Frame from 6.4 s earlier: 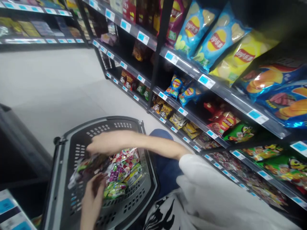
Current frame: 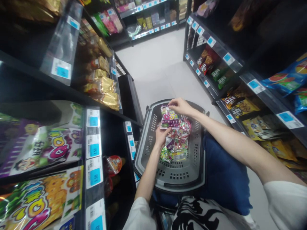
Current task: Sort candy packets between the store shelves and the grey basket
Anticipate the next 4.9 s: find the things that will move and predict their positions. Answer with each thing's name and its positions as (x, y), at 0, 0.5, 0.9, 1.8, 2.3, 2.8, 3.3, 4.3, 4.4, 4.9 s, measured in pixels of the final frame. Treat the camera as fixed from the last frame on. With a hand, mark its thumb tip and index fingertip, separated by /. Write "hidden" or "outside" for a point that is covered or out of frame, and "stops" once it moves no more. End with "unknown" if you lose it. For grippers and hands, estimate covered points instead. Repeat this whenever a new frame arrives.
left hand: (172, 128)/(168, 125) (173, 128)/(170, 126) (173, 127)/(171, 127) (173, 128)/(171, 128) (173, 128)/(171, 128) (173, 128)/(171, 127) (173, 128)/(171, 127) (171, 127)/(170, 126) (170, 126)/(169, 125) (164, 129)/(165, 125)
right hand: (169, 107)/(168, 107) (171, 106)/(169, 105) (172, 104)/(169, 104) (173, 106)/(172, 107) (173, 106)/(172, 107) (173, 106)/(172, 107) (174, 105)/(172, 106) (173, 107)/(172, 107) (173, 109)/(172, 108) (177, 106)/(174, 108)

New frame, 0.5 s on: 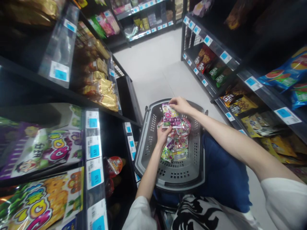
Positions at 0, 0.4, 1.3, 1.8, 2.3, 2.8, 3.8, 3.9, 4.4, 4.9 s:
left hand: (172, 127)/(169, 126) (172, 126)/(170, 126) (172, 127)/(170, 127) (172, 127)/(170, 127) (172, 127)/(170, 127) (172, 127)/(170, 126) (170, 126)/(169, 125) (169, 126)/(168, 125) (163, 128)/(164, 125) (171, 133)/(171, 129)

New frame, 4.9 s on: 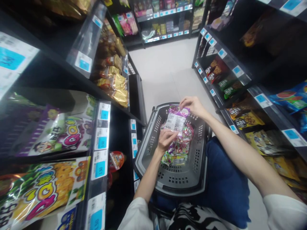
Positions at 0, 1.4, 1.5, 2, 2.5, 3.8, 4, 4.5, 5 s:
left hand: (176, 136)/(177, 133) (177, 135)/(181, 134) (176, 135)/(180, 133) (177, 135)/(179, 134) (177, 136)/(181, 135) (177, 138)/(182, 136) (177, 137)/(182, 133) (166, 126)/(164, 124) (167, 127)/(164, 125)
right hand: (179, 108)/(180, 110) (176, 112)/(179, 109) (176, 111)/(180, 109) (177, 117)/(181, 111) (176, 111)/(182, 107) (177, 110)/(180, 107) (178, 109)/(179, 107) (176, 108)/(177, 109) (174, 108)/(177, 111)

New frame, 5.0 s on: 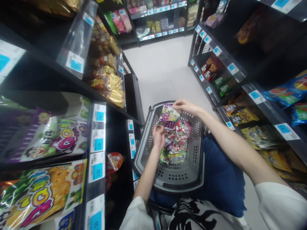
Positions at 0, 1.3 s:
purple grape QQ candy packet: (169, 118) (201, 103)
left hand: (165, 126)/(162, 124) (172, 127)/(170, 125)
right hand: (172, 107)/(174, 109) (201, 116)/(200, 106)

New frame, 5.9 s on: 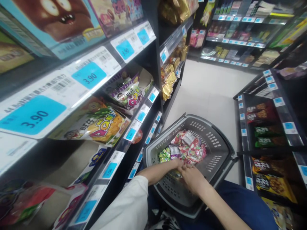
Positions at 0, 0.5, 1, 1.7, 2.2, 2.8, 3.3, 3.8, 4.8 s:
yellow pineapple QQ candy packet: hidden hidden (196, 157) (190, 141) (194, 139) (203, 139) (200, 137) (196, 136) (195, 135)
right hand: (181, 179)/(178, 170) (181, 178)/(177, 169) (199, 157)/(197, 150) (194, 154)/(195, 136) (196, 138)/(192, 140) (210, 131)/(211, 131) (207, 128)/(204, 128) (201, 123)/(204, 133) (199, 123)/(199, 130)

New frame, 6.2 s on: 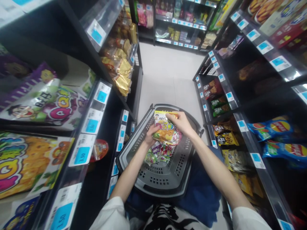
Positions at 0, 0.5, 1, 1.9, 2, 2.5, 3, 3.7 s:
yellow pineapple QQ candy packet: (165, 127) (164, 127) (169, 115) (169, 114) (169, 115) (168, 115) (168, 114) (170, 119)
left hand: (160, 127)/(164, 122) (160, 127)/(163, 123) (165, 129)/(163, 121) (164, 128)/(163, 124) (164, 128)/(162, 124) (164, 128)/(163, 123) (164, 128)/(162, 123) (165, 129)/(165, 124)
right hand: (167, 114)/(171, 121) (166, 115)/(168, 116) (175, 105)/(176, 107) (174, 105)/(175, 107) (174, 105)/(175, 107) (174, 104)/(174, 108) (175, 106)/(175, 106) (177, 103)/(172, 108)

